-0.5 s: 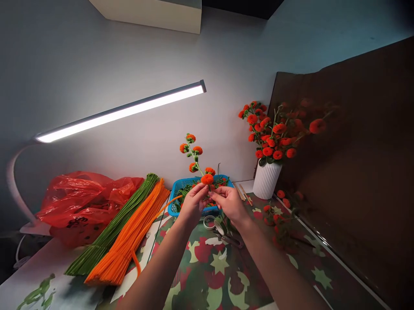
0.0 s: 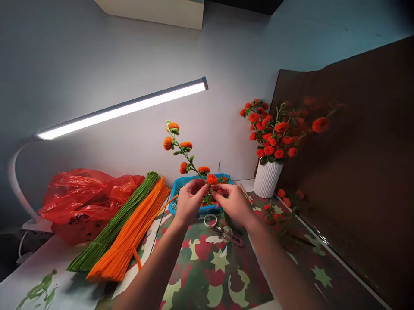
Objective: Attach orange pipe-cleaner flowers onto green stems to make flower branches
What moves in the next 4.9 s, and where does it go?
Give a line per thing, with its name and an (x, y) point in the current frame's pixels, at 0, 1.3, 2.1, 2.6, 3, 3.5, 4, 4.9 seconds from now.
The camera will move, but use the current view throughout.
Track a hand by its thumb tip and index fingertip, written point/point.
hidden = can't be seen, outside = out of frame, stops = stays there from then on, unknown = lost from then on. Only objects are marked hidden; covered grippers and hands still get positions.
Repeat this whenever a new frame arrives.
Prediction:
orange pipe-cleaner flower branch: (195, 170) (199, 168) (200, 171) (199, 170) (197, 172) (203, 173) (207, 174) (213, 173)
green floral tape roll: (227, 232) (229, 235) (224, 233) (223, 238) (218, 229) (225, 233) (225, 224) (237, 224)
left hand: (211, 185)/(208, 188) (199, 178)/(201, 177) (208, 186)/(203, 189) (207, 184)/(206, 182) (210, 186)/(208, 185) (215, 189)/(214, 185) (216, 190)/(217, 189) (219, 193)/(218, 193)
right hand: (212, 193)/(209, 191) (210, 190)/(211, 197) (205, 194)/(204, 198) (210, 190)/(210, 197) (209, 190)/(208, 195) (212, 187)/(210, 184) (218, 186)/(216, 183) (225, 182)/(219, 179)

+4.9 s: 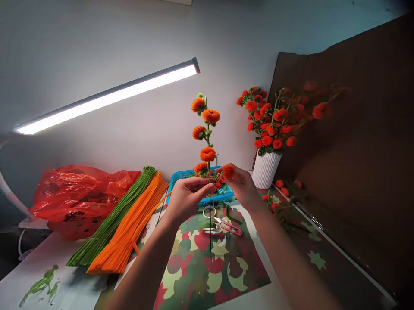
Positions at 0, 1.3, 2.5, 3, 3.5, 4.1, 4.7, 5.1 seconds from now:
green floral tape roll: (234, 215) (236, 215) (236, 223) (229, 221) (206, 237) (223, 220) (227, 227) (211, 233)
left hand: (216, 186)/(215, 185) (215, 182)/(215, 186) (211, 180)/(210, 183) (210, 178)/(207, 182) (205, 181)/(209, 184) (206, 176)/(204, 175) (202, 176)/(201, 177) (203, 177)/(203, 170)
right hand: (221, 174)/(215, 172) (213, 179)/(210, 177) (208, 185)/(212, 187) (206, 186)/(209, 188) (207, 190)/(202, 192) (206, 181)/(209, 189) stops

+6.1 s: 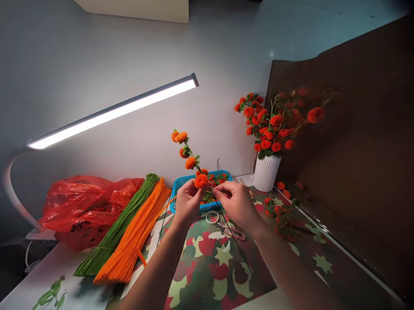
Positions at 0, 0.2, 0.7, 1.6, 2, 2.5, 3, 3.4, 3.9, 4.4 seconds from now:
orange pipe-cleaner flower branch: (198, 172) (201, 172) (205, 173) (206, 172) (208, 172) (205, 172) (207, 173) (203, 172) (207, 171) (203, 169)
green floral tape roll: hidden hidden hidden (231, 259) (233, 232) (226, 245) (224, 241) (231, 236) (225, 239) (221, 241)
right hand: (213, 190)/(211, 195) (215, 191)/(213, 196) (215, 191)/(218, 200) (212, 193)/(217, 203) (213, 195)/(218, 202) (213, 203)/(216, 205) (208, 194)/(208, 202) (208, 196)/(210, 206) (217, 193)/(216, 199) (209, 190)/(206, 197)

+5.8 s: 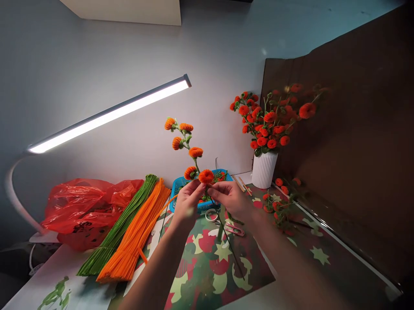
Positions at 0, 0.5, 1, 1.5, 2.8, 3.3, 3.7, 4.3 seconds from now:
orange pipe-cleaner flower branch: (197, 168) (202, 170) (212, 162) (199, 163) (200, 162) (200, 167) (198, 167) (195, 167)
left hand: (207, 184)/(209, 182) (209, 184)/(210, 182) (210, 185)/(215, 186) (207, 186)/(209, 185) (208, 182)/(212, 178) (206, 183)/(204, 181) (204, 184)/(201, 178) (204, 182)/(204, 182)

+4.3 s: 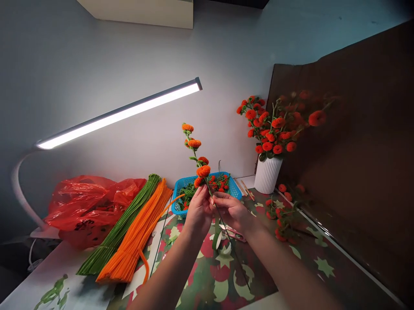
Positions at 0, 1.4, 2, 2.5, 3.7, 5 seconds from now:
green floral tape roll: (217, 241) (220, 238) (220, 250) (213, 250) (214, 244) (213, 252)
left hand: (209, 185)/(209, 185) (207, 184)/(201, 201) (205, 190)/(207, 185) (205, 189)/(209, 190) (206, 188)/(208, 183) (211, 186)/(215, 186)
right hand: (212, 199)/(213, 200) (215, 200)/(217, 204) (219, 198)/(222, 206) (219, 201)/(220, 209) (220, 198)/(223, 207) (213, 192)/(211, 194)

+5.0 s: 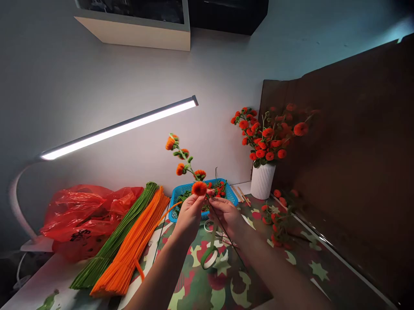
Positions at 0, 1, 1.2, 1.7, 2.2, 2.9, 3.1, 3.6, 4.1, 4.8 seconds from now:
orange pipe-cleaner flower branch: (195, 179) (199, 180) (196, 181) (209, 179) (204, 178) (201, 182) (203, 184) (206, 180) (220, 170) (231, 164)
green floral tape roll: (209, 257) (218, 246) (219, 244) (221, 245) (221, 242) (228, 240) (229, 239) (230, 237) hidden hidden
left hand: (207, 193)/(212, 193) (206, 192)/(208, 191) (210, 196)/(208, 193) (209, 195)/(207, 194) (209, 195)/(206, 193) (211, 197)/(207, 198) (209, 198)/(206, 197) (214, 199)/(213, 197) (189, 195)/(188, 193) (207, 198)/(207, 199)
right hand: (209, 198)/(207, 200) (209, 201)/(208, 205) (209, 201)/(209, 207) (207, 201)/(203, 207) (204, 204)/(204, 204) (213, 203)/(212, 209) (211, 203)/(209, 208) (209, 203)/(210, 209) (226, 186)/(226, 191) (237, 181)/(236, 186)

